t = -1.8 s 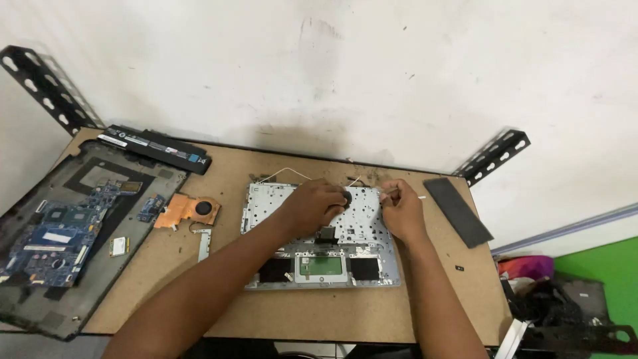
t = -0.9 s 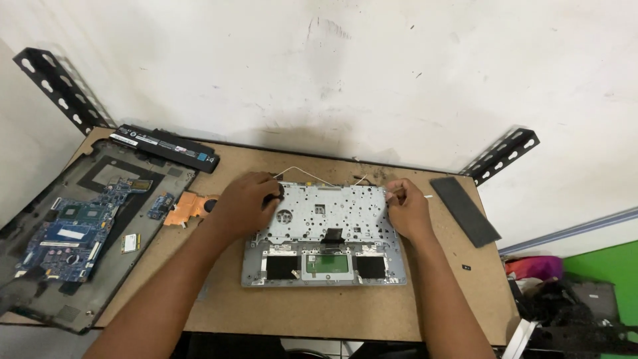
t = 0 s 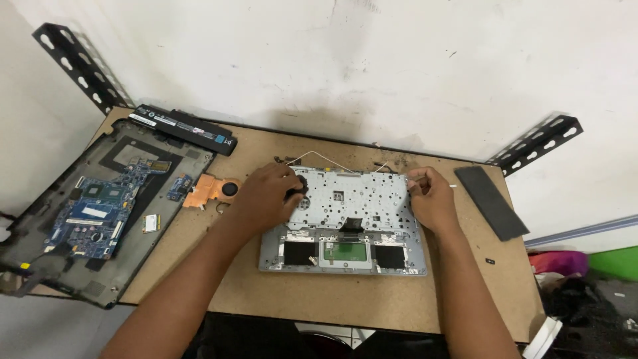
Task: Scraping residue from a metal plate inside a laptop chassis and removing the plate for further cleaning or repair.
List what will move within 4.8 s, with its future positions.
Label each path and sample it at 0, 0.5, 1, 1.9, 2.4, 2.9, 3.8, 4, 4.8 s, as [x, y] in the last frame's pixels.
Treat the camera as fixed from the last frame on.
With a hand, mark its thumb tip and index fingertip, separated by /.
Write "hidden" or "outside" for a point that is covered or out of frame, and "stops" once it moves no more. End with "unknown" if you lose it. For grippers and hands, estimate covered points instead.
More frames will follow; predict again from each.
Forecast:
small black foam sponge: [301, 185] [290, 194] [306, 200] [315, 202] [321, 203] [336, 200] [349, 190] [351, 188] [366, 181]
left hand: [299, 197]/[297, 191] [288, 203]/[287, 199] [309, 222]/[308, 217] [290, 214]/[286, 209] [318, 214]/[318, 214] [332, 212]/[332, 206] [333, 187]/[335, 178] [351, 195]/[352, 186] [363, 188]/[365, 182]

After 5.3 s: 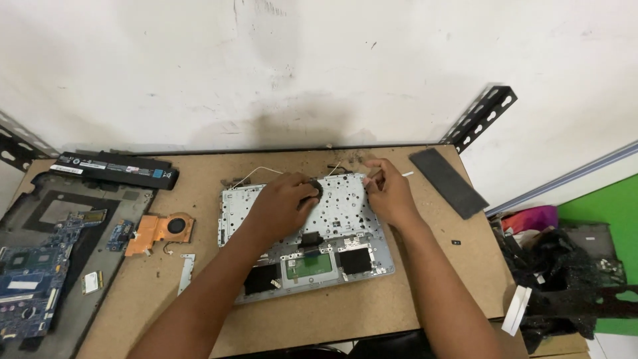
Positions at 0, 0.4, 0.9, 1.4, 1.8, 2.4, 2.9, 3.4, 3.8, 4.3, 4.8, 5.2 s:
small black foam sponge: [316, 188] [310, 190] [309, 190] [309, 191] [308, 197] [312, 195] [315, 198] [315, 201] [331, 190] [336, 187] [345, 186] [330, 196]
left hand: [315, 200]/[314, 196] [310, 203]/[310, 198] [309, 202]/[310, 197] [309, 203]/[310, 198] [309, 205]/[307, 195] [305, 202]/[306, 199] [302, 200]/[308, 196] [304, 219]/[300, 197] [298, 229]/[299, 197] [295, 233]/[300, 199] [288, 249]/[300, 198] [287, 247]/[302, 198]
right hand: [368, 181]/[367, 166] [370, 180]/[367, 166] [373, 180]/[363, 171] [374, 181]/[367, 170] [313, 205]/[301, 182] [310, 195]/[303, 184] [313, 205]/[306, 186] [310, 207]/[307, 195] [325, 197]/[325, 184] [333, 194]/[334, 182] [342, 191]/[343, 181] [329, 202]/[326, 191]

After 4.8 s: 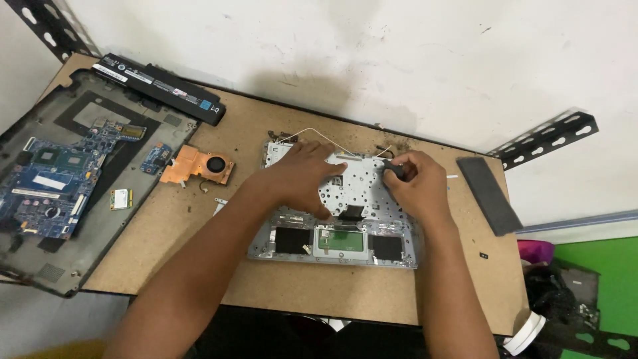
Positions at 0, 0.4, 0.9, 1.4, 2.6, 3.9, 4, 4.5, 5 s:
small black foam sponge: [395, 172] [378, 178] [377, 177] [387, 169] [376, 182] [387, 201] [382, 201] [399, 178] [385, 191]
left hand: [326, 220]/[347, 172] [325, 217]/[349, 172] [324, 219]/[347, 171] [329, 220]/[346, 169] [309, 220]/[318, 158] stops
right hand: [390, 175]/[393, 166] [376, 183]/[375, 172] [371, 183]/[371, 172] [381, 178]/[384, 167] [374, 186]/[373, 174] [389, 204]/[387, 193] [385, 203]/[381, 193] [396, 184]/[390, 172] [390, 199]/[373, 188]

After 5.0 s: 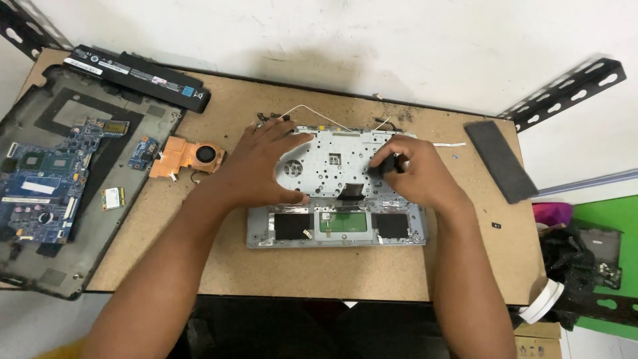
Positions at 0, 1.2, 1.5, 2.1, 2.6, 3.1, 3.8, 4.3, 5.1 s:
small black foam sponge: [385, 167] [395, 157] [395, 160] [402, 159] [401, 159] [402, 160] [401, 161] [400, 161] [407, 158]
left hand: [306, 201]/[312, 137] [300, 202]/[311, 136] [300, 201]/[310, 134] [304, 202]/[309, 137] [304, 202]/[309, 139] [302, 201]/[308, 141] [303, 201]/[306, 145] [302, 202]/[303, 150] [303, 202]/[302, 152]
right hand: [391, 175]/[372, 165] [402, 164]/[389, 158] [400, 168]/[388, 162] [392, 171]/[400, 164] [389, 173]/[399, 165] [388, 172]/[399, 165] [385, 173]/[395, 165] [387, 173]/[394, 165] [393, 166]/[388, 156]

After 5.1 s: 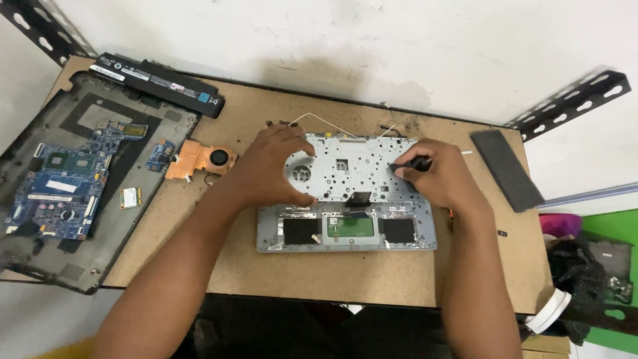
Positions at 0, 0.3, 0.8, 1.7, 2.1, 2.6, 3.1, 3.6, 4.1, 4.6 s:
small black foam sponge: [414, 165] [419, 162] [410, 155] [363, 165] [366, 170] [376, 168] [366, 169] [356, 176] [360, 175] [385, 154]
right hand: [400, 172]/[395, 162] [404, 166]/[401, 158] [399, 158]/[394, 147] [358, 169]/[346, 160] [359, 175]/[348, 169] [370, 173]/[355, 166] [359, 174]/[352, 153] [358, 186]/[348, 169] [353, 185]/[347, 169] [375, 165]/[375, 145]

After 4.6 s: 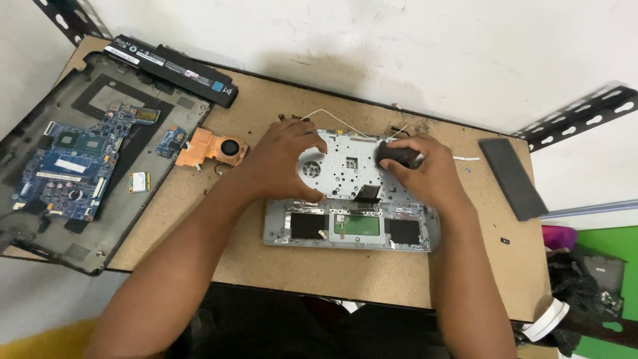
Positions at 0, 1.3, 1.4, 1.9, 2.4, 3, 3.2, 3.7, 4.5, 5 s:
small black foam sponge: [396, 155] [435, 150] [437, 148] [411, 151] [426, 150] [437, 146] [437, 145] [436, 144] [424, 149] [409, 143]
right hand: [385, 165]/[387, 146] [423, 151]/[426, 146] [426, 147]/[428, 145] [398, 154]/[403, 143] [416, 152]/[417, 144] [420, 145]/[423, 139] [421, 147]/[422, 142] [420, 147]/[420, 148] [405, 153]/[411, 132] [402, 142]/[404, 123]

